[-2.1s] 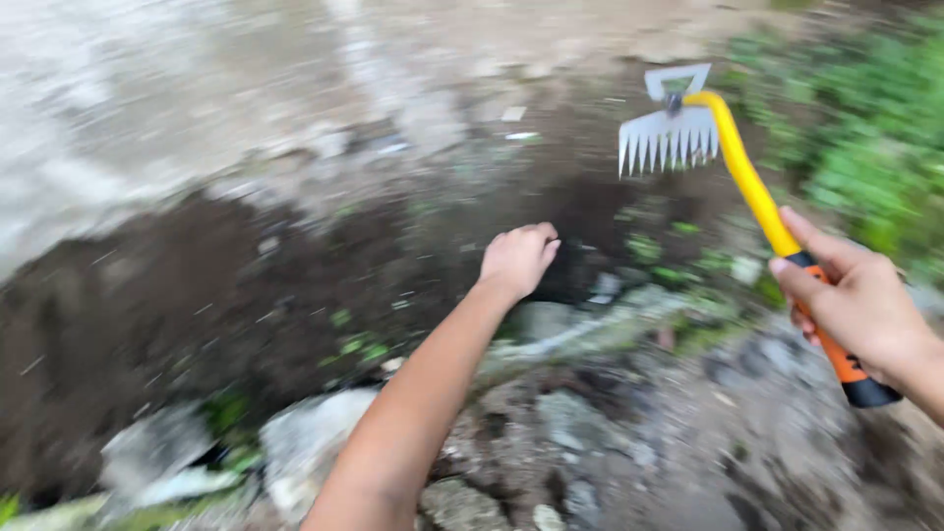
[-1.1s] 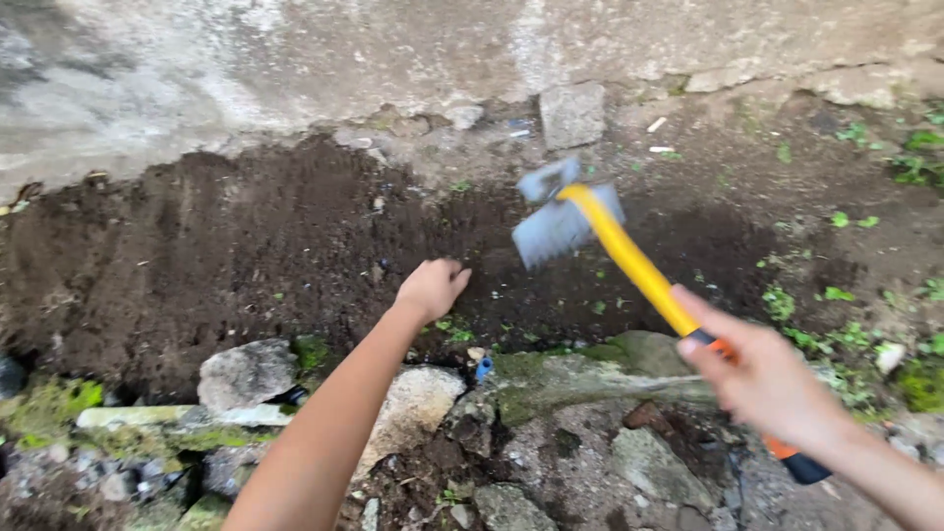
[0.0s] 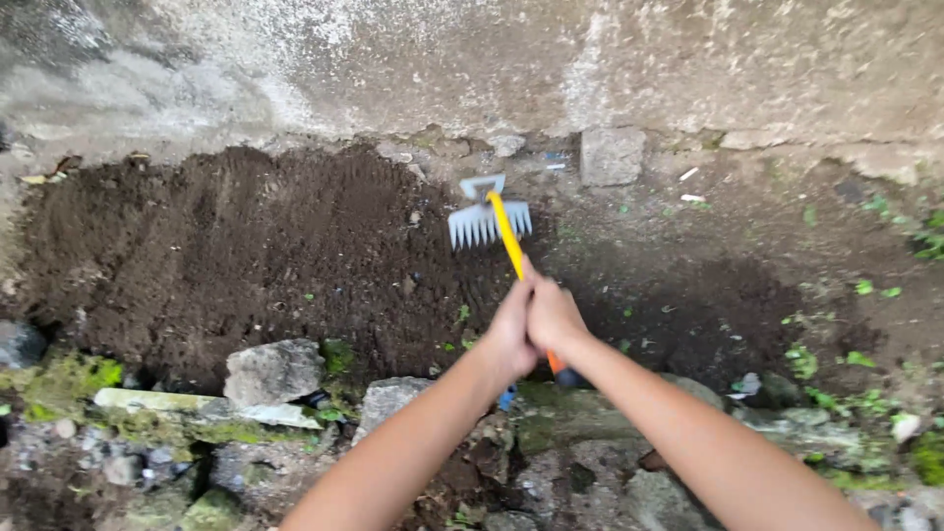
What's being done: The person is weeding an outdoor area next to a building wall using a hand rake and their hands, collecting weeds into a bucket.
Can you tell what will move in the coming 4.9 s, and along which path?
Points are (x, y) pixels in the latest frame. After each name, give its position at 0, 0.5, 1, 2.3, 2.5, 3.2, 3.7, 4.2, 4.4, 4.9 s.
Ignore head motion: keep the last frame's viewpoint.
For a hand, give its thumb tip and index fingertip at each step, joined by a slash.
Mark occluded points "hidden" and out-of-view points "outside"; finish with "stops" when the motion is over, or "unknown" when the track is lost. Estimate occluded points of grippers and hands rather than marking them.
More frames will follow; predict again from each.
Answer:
yellow-handled hand rake: (518, 258) (534, 276) (557, 261) (475, 211) (506, 226) (509, 278) (639, 314) (622, 261) (568, 235) (539, 271)
left hand: (529, 276)/(555, 284) (546, 276)/(542, 295) (534, 297)/(527, 291) (485, 276)/(494, 294) (485, 282)/(494, 301) (502, 326)/(533, 348) (486, 364)/(510, 378) (542, 375)/(569, 397) (511, 378)/(540, 399) (446, 371)/(454, 362)
right hand: (532, 284)/(528, 282) (563, 351)/(554, 293) (567, 308)/(569, 262) (480, 251)/(484, 216) (514, 261)/(517, 221) (557, 331)/(529, 274) (709, 350)/(665, 309) (644, 302)/(634, 256) (573, 269)/(576, 228) (562, 312)/(547, 265)

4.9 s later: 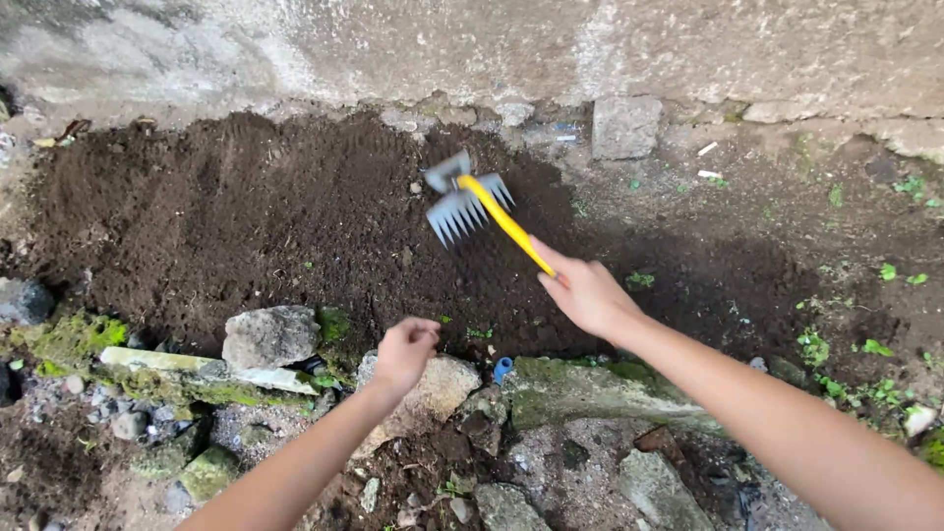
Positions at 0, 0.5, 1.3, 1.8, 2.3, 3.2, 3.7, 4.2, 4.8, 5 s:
yellow-handled hand rake: (522, 240) (520, 274) (622, 308) (682, 285) (635, 254) (594, 256) (546, 195) (555, 252) (468, 174) (420, 137)
left hand: (430, 339)/(438, 332) (442, 329)/(429, 324) (378, 276)/(374, 282) (529, 299)/(521, 308) (567, 310)/(573, 310) (527, 352)/(530, 351) (502, 356)/(507, 349) (512, 340)/(526, 341) (447, 356)/(463, 355) (442, 354)/(460, 354)
right hand: (543, 281)/(531, 234) (559, 319)/(534, 270) (668, 362)/(639, 310) (711, 343)/(699, 288) (646, 304)/(648, 253) (601, 301)/(604, 248) (545, 236)/(558, 190) (572, 297)/(565, 248) (451, 213)/(475, 174) (436, 196)/(436, 147)

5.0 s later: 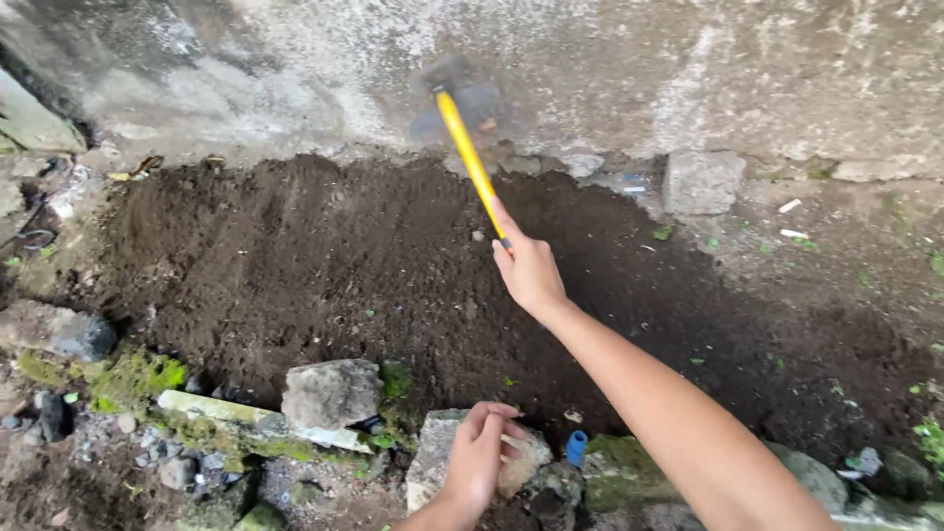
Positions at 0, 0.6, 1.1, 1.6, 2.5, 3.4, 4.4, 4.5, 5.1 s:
yellow-handled hand rake: (482, 184) (553, 217) (765, 319) (774, 289) (928, 235) (925, 222) (786, 271) (790, 283) (795, 295)
squarish grey stone block: (702, 181) (702, 181) (702, 181) (702, 181) (702, 181) (735, 168) (434, 381) (437, 366) (457, 368)
left hand: (497, 417)/(516, 417) (495, 437)/(515, 438) (628, 410)/(643, 416) (643, 385)/(656, 390) (742, 237)/(731, 203) (771, 186)/(709, 126) (505, 425)/(494, 329) (512, 419)/(503, 312) (677, 371)/(683, 308)
right hand: (497, 246)/(499, 195) (569, 250)/(563, 216) (784, 383)/(784, 319) (785, 342)/(788, 293) (909, 281)/(938, 235) (930, 271)/(935, 224) (801, 323)/(799, 262) (816, 341)/(809, 276) (813, 353)/(815, 298)

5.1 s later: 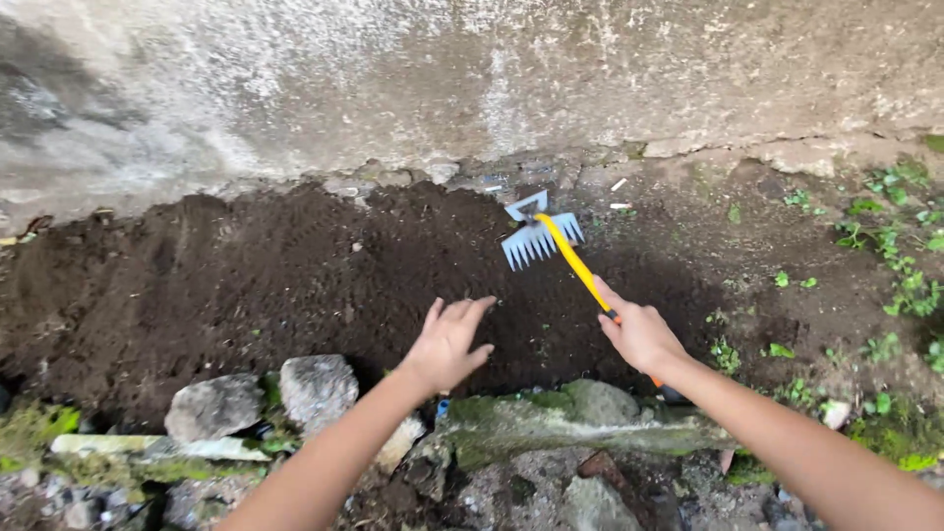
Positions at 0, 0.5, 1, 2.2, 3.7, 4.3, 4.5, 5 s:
yellow-handled hand rake: (584, 274) (539, 218) (638, 231) (741, 213) (890, 400) outside outside outside
left hand: (488, 351)/(486, 297) (535, 335)/(537, 310) (581, 325)/(583, 310) (690, 285)/(689, 276) (767, 304)/(771, 294) (785, 314)/(793, 303) (733, 349)/(802, 360) (762, 370)/(779, 375)
right hand: (602, 320)/(599, 274) (563, 256)/(551, 219) (661, 266)/(648, 227) (744, 242)/(746, 206) (924, 474)/(908, 416) outside outside outside

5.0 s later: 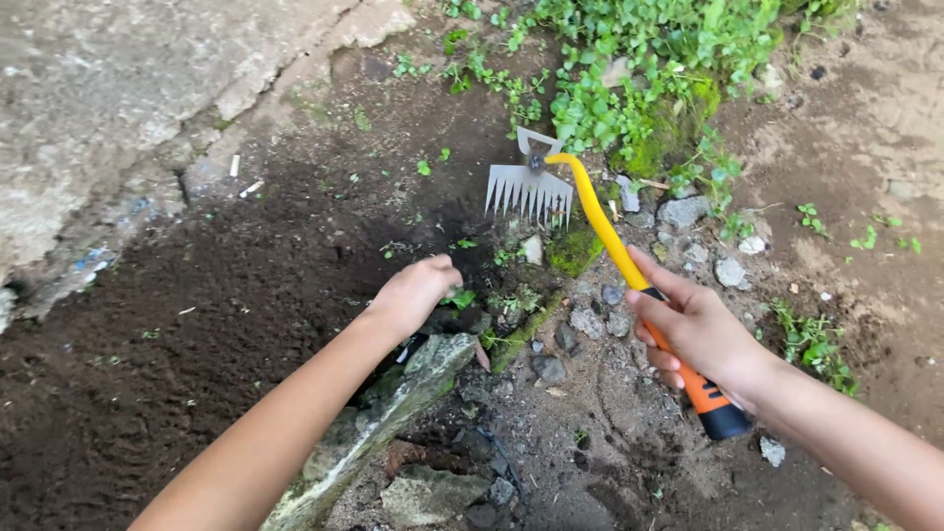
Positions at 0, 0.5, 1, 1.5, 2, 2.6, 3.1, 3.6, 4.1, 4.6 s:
yellow-handled hand rake: (614, 245) (620, 255) (633, 245) (641, 247) (636, 248) (682, 245) (715, 255) (841, 255) outside (807, 191)
small leafy weed clump: (462, 298) (471, 294) hidden hidden hidden hidden hidden (657, 237) (769, 213) hidden
left hand: (438, 295)/(455, 287) (470, 294)/(473, 292) (469, 263)/(463, 228) (466, 243)/(465, 241) (473, 295)/(478, 292) (486, 256)/(496, 253) (507, 251)/(513, 248) (639, 244)/(647, 235) (708, 264)/(727, 241) (526, 296)/(545, 274)
right hand: (625, 299)/(628, 250) (630, 306)/(632, 261) (638, 291)/(644, 245) (644, 295)/(652, 247) (642, 297)/(648, 248) (688, 298)/(693, 250) (720, 317)/(728, 266) (832, 308)/(847, 256) outside (802, 254)/(819, 198)

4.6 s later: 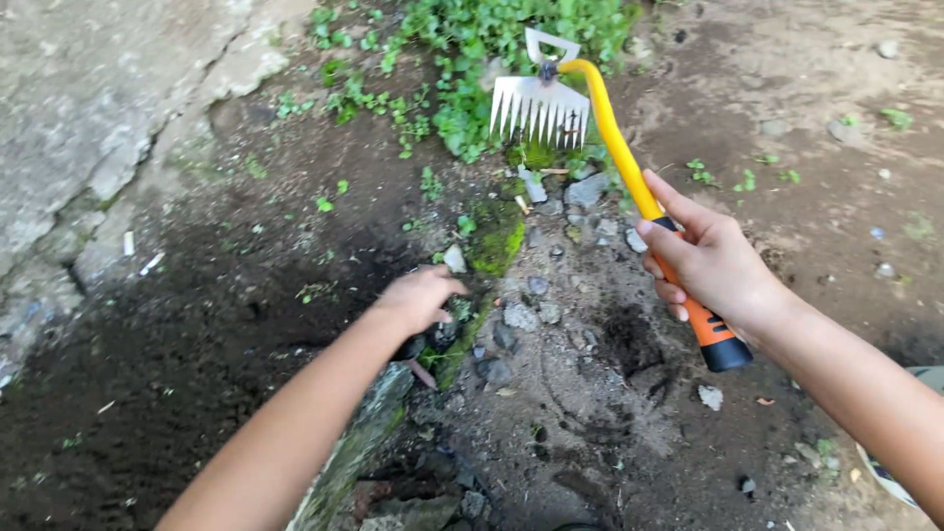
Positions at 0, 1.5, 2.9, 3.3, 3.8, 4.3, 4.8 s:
yellow-handled hand rake: (628, 171) (476, 204) (437, 175) (447, 168) (466, 170) (538, 152) (588, 127)
bunch of round-leaved weed sprigs: (325, 204) (325, 204) (314, 194) (363, 228) (390, 231) (418, 194) (395, 207)
left hand: (443, 318)/(456, 292) (315, 304)/(314, 300) (323, 203)/(311, 185) (361, 230)/(365, 227) (383, 241)/(390, 232) (419, 203)/(412, 173) (390, 214)/(394, 208)
right hand: (636, 229)/(644, 174) (497, 264)/(493, 206) (454, 234)/(456, 182) (461, 224)/(463, 175) (480, 224)/(483, 173) (560, 208)/(554, 164) (600, 189)/(602, 133)

